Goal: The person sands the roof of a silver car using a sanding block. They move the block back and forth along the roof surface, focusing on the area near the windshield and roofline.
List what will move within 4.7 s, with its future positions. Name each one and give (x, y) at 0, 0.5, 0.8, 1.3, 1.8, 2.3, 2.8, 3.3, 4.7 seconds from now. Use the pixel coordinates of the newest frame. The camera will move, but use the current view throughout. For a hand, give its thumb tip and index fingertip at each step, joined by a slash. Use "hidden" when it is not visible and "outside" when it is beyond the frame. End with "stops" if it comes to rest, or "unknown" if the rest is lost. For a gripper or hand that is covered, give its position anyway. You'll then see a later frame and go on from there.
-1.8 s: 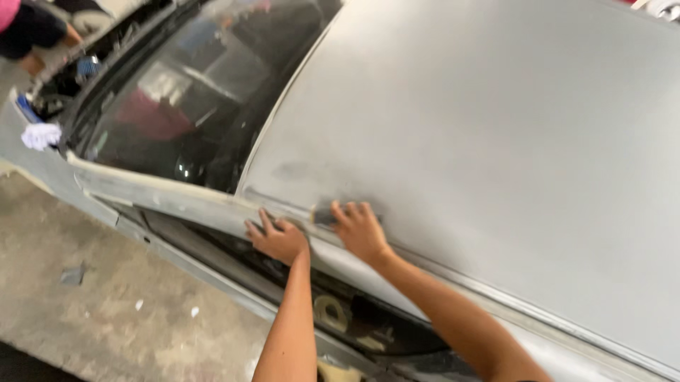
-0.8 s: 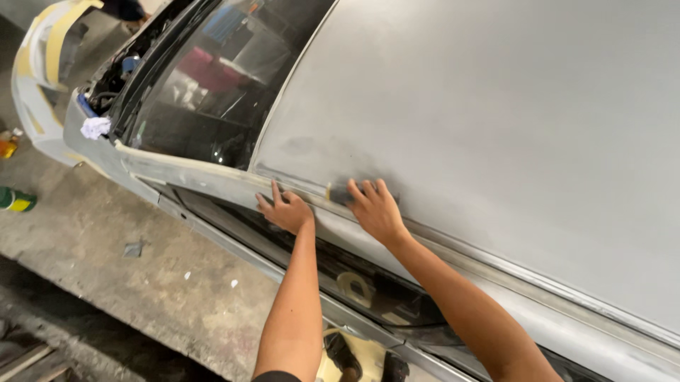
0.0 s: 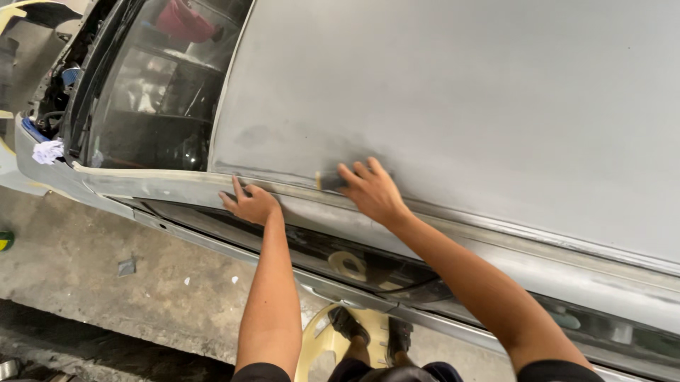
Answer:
sandpaper-wrapped yellow sanding block: (351, 180) (364, 182) (390, 190) (385, 187) (403, 192) (448, 202) (465, 205) (442, 194) (440, 172)
small folded piece of dark sandpaper: (243, 191) (245, 192) (246, 194) (247, 193) (247, 193) (245, 194) (245, 193) (371, 222) hidden
left hand: (243, 185)/(231, 173) (243, 186)/(232, 174) (246, 187)/(234, 175) (246, 188)/(234, 175) (245, 189)/(236, 177) (244, 188)/(234, 176) (244, 189)/(235, 175) (368, 221)/(379, 206) (436, 194)/(465, 197)
right hand: (362, 199)/(355, 195) (376, 199)/(369, 199) (400, 206)/(389, 204) (395, 206)/(396, 204) (414, 213)/(404, 208) (441, 216)/(432, 212) (448, 216)/(448, 207) (428, 210)/(428, 201) (538, 211)/(545, 186)

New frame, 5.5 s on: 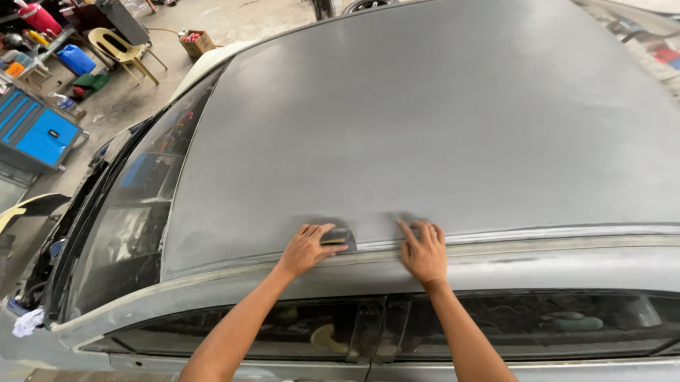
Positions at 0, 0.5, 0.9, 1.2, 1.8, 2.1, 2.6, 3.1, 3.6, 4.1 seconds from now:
sandpaper-wrapped yellow sanding block: (329, 240) (358, 242) (375, 245) (358, 251) (338, 255) (357, 258) (334, 256) (316, 258) (321, 254) (339, 252)
small folded piece of dark sandpaper: (414, 231) (428, 236) (459, 244) (459, 244) (456, 246) (457, 246) (457, 247) (455, 244) (456, 242) (449, 242)
left hand: (335, 253)/(348, 245) (336, 248)/(363, 249) (361, 258)/(369, 257) (357, 263)/(365, 261) (336, 270)/(332, 264) (342, 271)/(340, 265) (334, 270)/(337, 265) (319, 259)/(336, 259) (314, 252)/(340, 257) (322, 253)/(347, 257)
right hand: (408, 239)/(401, 220) (420, 241)/(412, 221) (448, 243)/(446, 223) (449, 244)/(446, 225) (448, 245)/(445, 226) (450, 246)/(445, 227) (448, 247)/(446, 227) (447, 244)/(446, 225) (445, 242)/(446, 223) (440, 241)/(440, 223)

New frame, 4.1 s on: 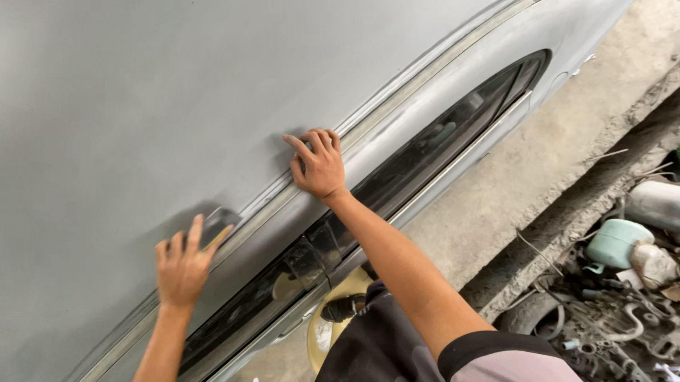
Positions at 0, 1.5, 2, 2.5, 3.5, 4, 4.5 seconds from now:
sandpaper-wrapped yellow sanding block: (207, 233) (195, 245) (179, 266) (195, 254) (228, 223) (224, 224) (204, 237)
left hand: (189, 250)/(220, 233) (206, 248)/(214, 231) (199, 269)/(192, 263) (203, 267)/(195, 263) (230, 244)/(227, 239) (240, 232)/(223, 221) (222, 234)/(230, 218)
right hand: (299, 154)/(286, 135) (294, 158)/(282, 137) (304, 151)/(290, 136) (311, 147)/(297, 134) (310, 148)/(294, 135) (303, 154)/(288, 139) (298, 158)/(282, 142)

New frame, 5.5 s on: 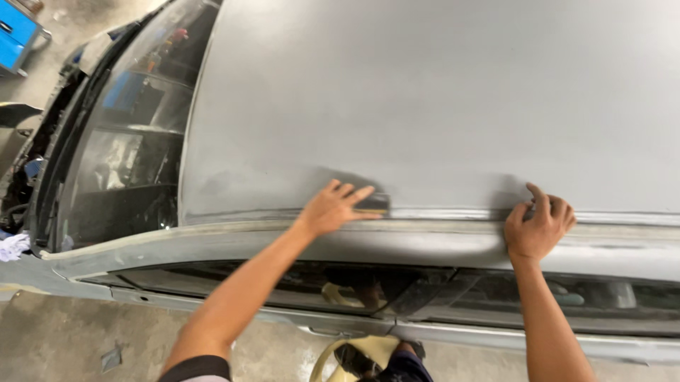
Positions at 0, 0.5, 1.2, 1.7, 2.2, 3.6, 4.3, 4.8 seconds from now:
sandpaper-wrapped yellow sanding block: (359, 205) (382, 208) (359, 207) (375, 206) (363, 208) (371, 209) (391, 210) (423, 211)
small folded piece of dark sandpaper: (533, 210) (536, 207) (535, 207) (533, 207) (530, 206) (538, 212) (540, 213) (545, 221)
left hand: (354, 207)/(387, 217) (351, 207)/(381, 212) (361, 211)/(388, 214) (364, 211)/(387, 214) (345, 217)/(354, 213) (361, 224)/(375, 219) (372, 215)/(399, 221) (392, 216)/(415, 222)
right hand: (532, 206)/(527, 190) (533, 206)/(529, 192) (532, 208)/(527, 191) (532, 204)/(527, 192) (526, 205)/(521, 193) (531, 210)/(528, 194) (533, 212)/(535, 193) (539, 213)/(542, 193)

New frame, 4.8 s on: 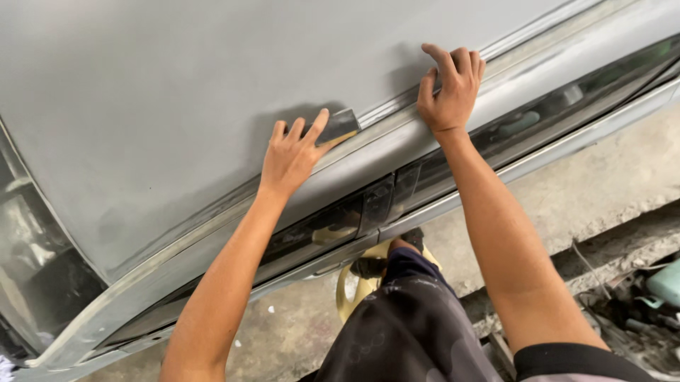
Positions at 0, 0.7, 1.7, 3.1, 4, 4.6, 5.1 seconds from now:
sandpaper-wrapped yellow sanding block: (325, 132) (284, 154) (263, 163) (276, 193) (326, 209) (340, 196) (335, 224)
small folded piece of dark sandpaper: (442, 76) (427, 82) (428, 73) hidden hidden hidden hidden
left hand: (297, 155)/(324, 147) (290, 163)/(300, 151) (260, 183)/(253, 173) (270, 191)/(277, 174) (313, 222)/(289, 211) (322, 214)/(315, 210) (327, 216)/(323, 212)
right hand: (433, 71)/(425, 47) (420, 76)/(412, 54) (422, 69)/(409, 50) (318, 217)/(301, 211) (360, 229)/(337, 202) (362, 194)/(353, 137) (373, 170)/(344, 153)

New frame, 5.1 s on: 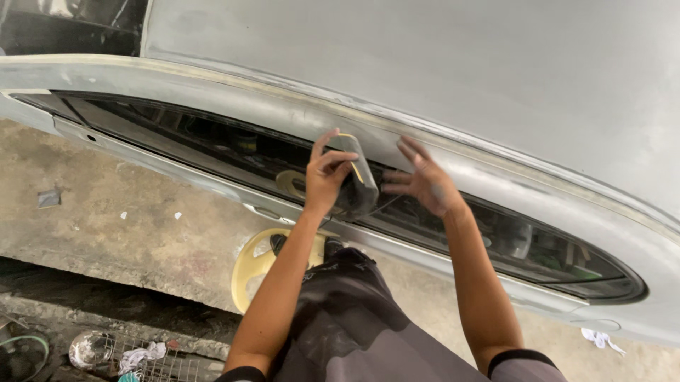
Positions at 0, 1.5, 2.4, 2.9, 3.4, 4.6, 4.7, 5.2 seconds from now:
sandpaper-wrapped yellow sanding block: (353, 173) (405, 108) (407, 106) (397, 110) (406, 120) (349, 97) (318, 92) (315, 87)
small folded piece of dark sandpaper: hidden (348, 128) (251, 177) (245, 104) (244, 110) (257, 107) (258, 105) (257, 101)
left hand: (353, 164)/(355, 158) (354, 120)/(351, 130) (259, 170)/(255, 162) (241, 97)/(223, 90) (243, 108)/(230, 98) (259, 105)/(245, 97) (259, 104)/(246, 95) (260, 100)/(247, 91)
right hand: (416, 159)/(402, 138) (412, 129)/(399, 119) (400, 126)/(395, 95) (383, 120)/(376, 102) (387, 123)/(378, 104) (331, 102)/(321, 85) (319, 103)/(304, 86) (324, 101)/(311, 86)

